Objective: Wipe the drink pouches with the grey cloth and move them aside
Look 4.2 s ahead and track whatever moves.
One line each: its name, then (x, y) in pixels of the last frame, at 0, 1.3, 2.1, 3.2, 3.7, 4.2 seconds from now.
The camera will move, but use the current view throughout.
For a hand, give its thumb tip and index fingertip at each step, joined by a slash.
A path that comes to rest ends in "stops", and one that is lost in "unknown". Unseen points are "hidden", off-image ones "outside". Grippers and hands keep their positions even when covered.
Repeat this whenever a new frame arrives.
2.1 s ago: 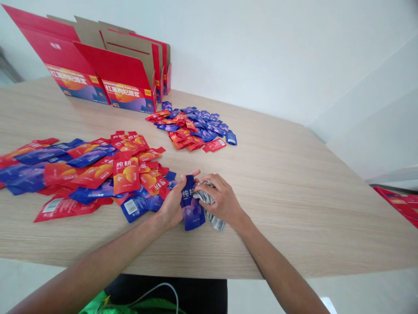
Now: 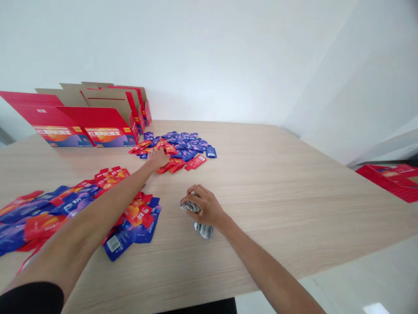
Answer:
grey striped cloth: (198, 219) (199, 212) (192, 231) (194, 219) (191, 229) (196, 214)
blue drink pouch: hidden (179, 171) (178, 202) (183, 213) (183, 206) (185, 214)
left hand: (169, 156)/(161, 150) (180, 162)/(181, 173) (173, 201)/(178, 208) (179, 200)/(189, 207) (180, 205)/(182, 210) (181, 201)/(189, 203)
right hand: (186, 208)/(182, 204) (195, 198)/(190, 194) (175, 230)/(172, 226) (184, 207)/(179, 204) (177, 229)/(173, 224) (190, 201)/(182, 197)

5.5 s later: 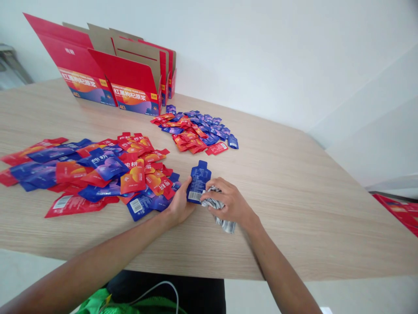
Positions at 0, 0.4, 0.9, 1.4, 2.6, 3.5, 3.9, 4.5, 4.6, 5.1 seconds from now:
grey striped cloth: (218, 211) (223, 200) (224, 198) (226, 196) (218, 204) (217, 208) (217, 208) (216, 214) (217, 213) (224, 198)
blue drink pouch: (199, 184) (208, 194) (210, 200) (208, 199) (203, 190) (204, 193) (204, 192) (197, 185) (200, 186) (208, 197)
left hand: (192, 177)/(202, 181) (216, 200)/(217, 193) (215, 209)/(219, 202) (210, 190)/(217, 201) (199, 180)/(209, 186) (201, 181)/(211, 186) (202, 180)/(210, 186) (193, 178)/(203, 188) (196, 179)/(205, 188) (208, 187)/(217, 192)
right hand: (207, 203)/(201, 201) (219, 186)/(211, 182) (220, 186)/(212, 181) (223, 181)/(217, 176) (209, 196)/(202, 193) (205, 201)/(199, 198) (205, 199)/(199, 195) (203, 208)/(198, 206) (205, 204)/(199, 202) (222, 182)/(216, 176)

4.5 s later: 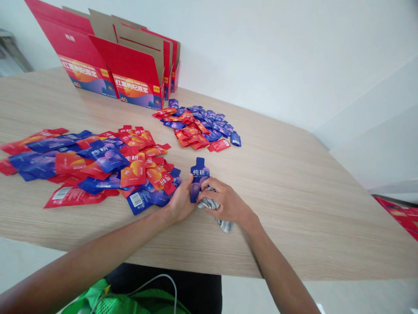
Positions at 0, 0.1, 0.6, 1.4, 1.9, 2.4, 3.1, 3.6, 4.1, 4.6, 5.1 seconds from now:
grey striped cloth: (216, 211) (217, 210) (225, 195) (229, 191) (228, 192) (227, 194) (219, 199) (219, 200) (229, 188) (218, 196) (222, 196)
blue drink pouch: (199, 181) (201, 182) (209, 194) (212, 195) (125, 137) (124, 136) stops
red drink pouch: hidden hidden hidden hidden hidden hidden hidden hidden (208, 155) (210, 176) (213, 182)
left hand: (194, 174)/(204, 184) (197, 175)/(206, 184) (209, 183)/(218, 189) (220, 196)/(221, 191) (133, 137)/(115, 116) unknown
right hand: (204, 205)/(198, 203) (205, 200)/(199, 198) (223, 179)/(218, 173) (229, 176)/(224, 170) (230, 176)/(224, 169) (227, 176)/(222, 171) (214, 181)/(209, 177) (212, 182)/(208, 178) (233, 173)/(229, 167) (215, 184)/(210, 177) (220, 181)/(214, 175)

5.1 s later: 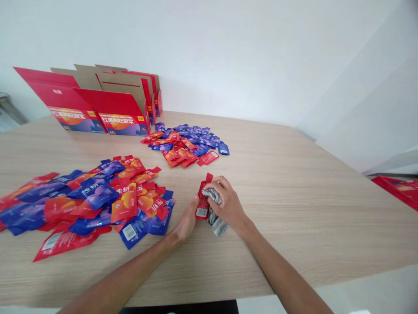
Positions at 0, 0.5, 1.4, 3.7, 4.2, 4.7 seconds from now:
grey striped cloth: (215, 212) (214, 220) (218, 214) (211, 226) (214, 214) (214, 220)
red drink pouch: (204, 199) (198, 194) (205, 201) hidden (203, 211) (201, 208)
right hand: (210, 197)/(203, 192) (205, 210)/(197, 206) (211, 199)/(204, 195) (201, 208)/(196, 205) (211, 196)/(205, 191) (206, 203)/(201, 199)

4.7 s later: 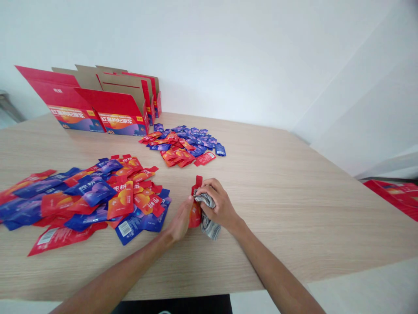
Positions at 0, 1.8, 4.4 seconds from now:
grey striped cloth: (208, 216) (211, 206) (208, 218)
red drink pouch: (195, 204) (86, 170) (86, 170)
left hand: (192, 194)/(204, 196) (172, 150)/(157, 149) (188, 195)/(199, 194)
right hand: (201, 201)/(196, 196) (211, 188)/(206, 183) (200, 205)/(193, 202)

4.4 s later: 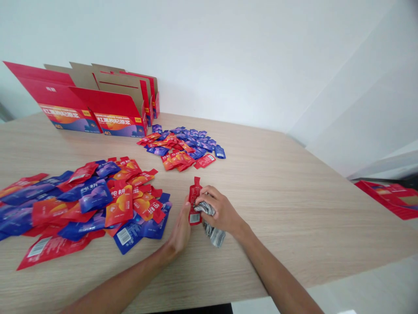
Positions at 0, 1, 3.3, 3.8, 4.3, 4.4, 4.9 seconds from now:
grey striped cloth: (210, 223) (215, 210) (207, 228) (206, 231) (213, 210) (213, 210) (211, 214)
red drink pouch: (195, 202) (202, 206) hidden (187, 201) (199, 209) (198, 209) (68, 164)
left hand: (190, 199)/(200, 198) (199, 199)/(206, 199) unknown
right hand: (202, 211)/(195, 207) (213, 194)/(207, 189) (196, 217)/(192, 210) (194, 221)/(189, 215) (213, 193)/(209, 188) (213, 193)/(210, 188) (208, 194)/(206, 191)

